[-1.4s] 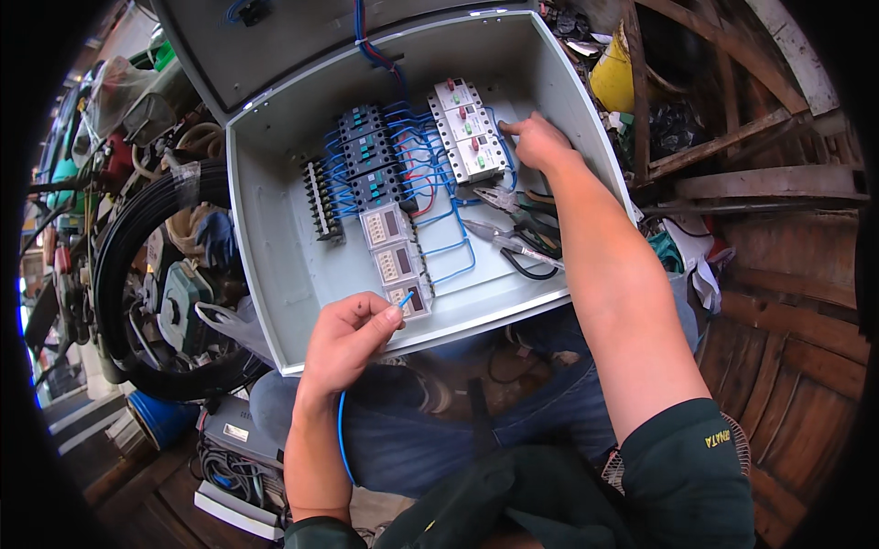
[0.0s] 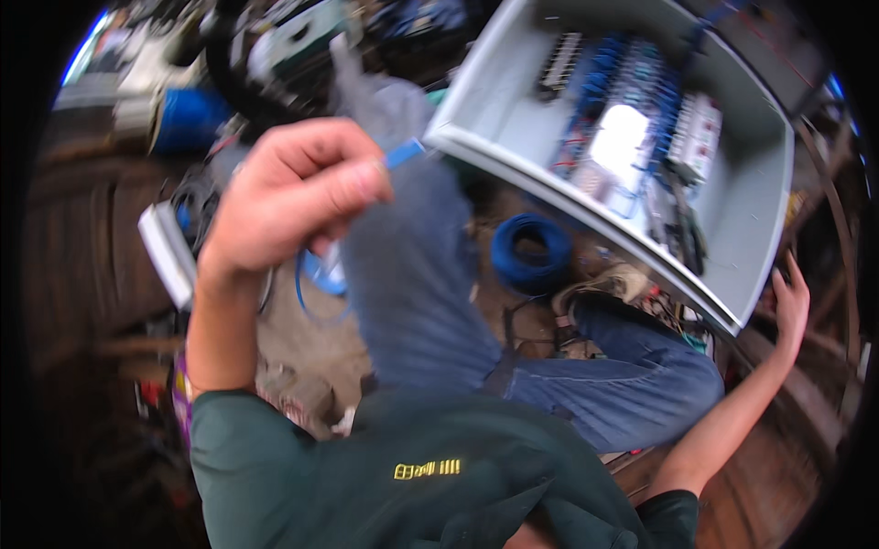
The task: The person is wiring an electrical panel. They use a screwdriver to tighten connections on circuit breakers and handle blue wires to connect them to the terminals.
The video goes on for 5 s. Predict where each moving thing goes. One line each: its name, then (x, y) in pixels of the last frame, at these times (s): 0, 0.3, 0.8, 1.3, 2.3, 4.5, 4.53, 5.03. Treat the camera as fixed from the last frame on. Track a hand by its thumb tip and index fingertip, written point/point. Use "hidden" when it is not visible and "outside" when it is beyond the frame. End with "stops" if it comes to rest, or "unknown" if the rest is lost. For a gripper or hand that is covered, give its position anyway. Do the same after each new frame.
light blue wire: (401, 155) (240, 342) (299, 284) (372, 151) (342, 132) (423, 409) (476, 426) (682, 321)
left hand: (366, 169)/(370, 191) (183, 234)/(198, 239) (285, 264)/(283, 284) (372, 83)/(338, 77) (374, 114)/(371, 117) unknown
right hand: (782, 266)/(785, 260) (777, 257)/(777, 249) (781, 260)/(779, 256) (790, 260)/(789, 256) (789, 242)/(794, 242) (761, 248)/(764, 249) (763, 251)/(766, 252) (634, 379)/(643, 346)

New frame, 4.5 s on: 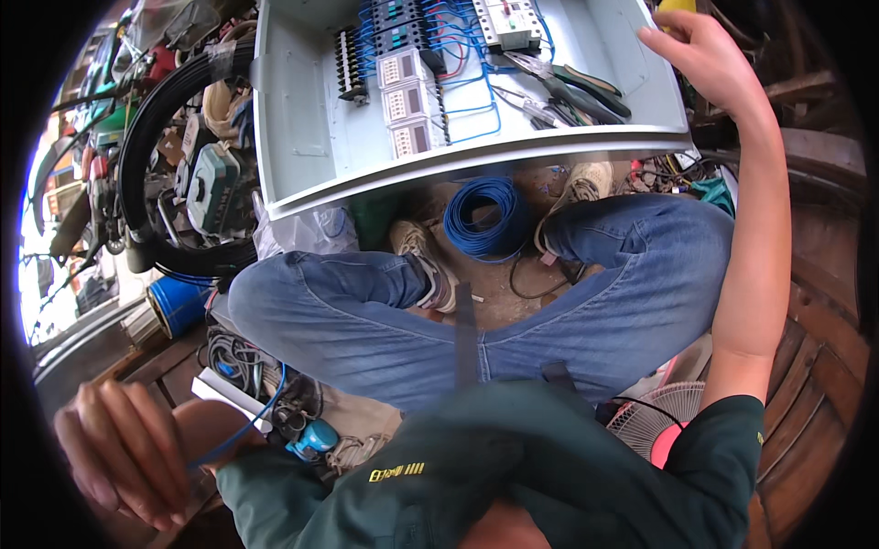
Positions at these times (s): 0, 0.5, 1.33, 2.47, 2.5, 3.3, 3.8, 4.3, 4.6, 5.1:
light blue wire: (251, 423) (570, 193) (411, 370) (494, 334) (505, 330) (455, 337) (497, 285) outside (540, 13) (564, 21)
left hand: (98, 482)/(111, 485) (462, 315)/(451, 349) (382, 392)/(399, 382) (450, 347)/(463, 316) (455, 344)/(472, 304) (455, 234)/(459, 201) (496, 240)/(488, 220) unknown
right hand: (649, 34)/(660, 33) (504, 313)/(479, 271) (493, 349)/(499, 329) (569, 299)/(573, 271) (596, 288)/(600, 250) (578, 265)/(580, 272) (611, 236)/(603, 242) (443, 17)/(466, 45) (568, 83)/(572, 50) (584, 61)/(598, 24)

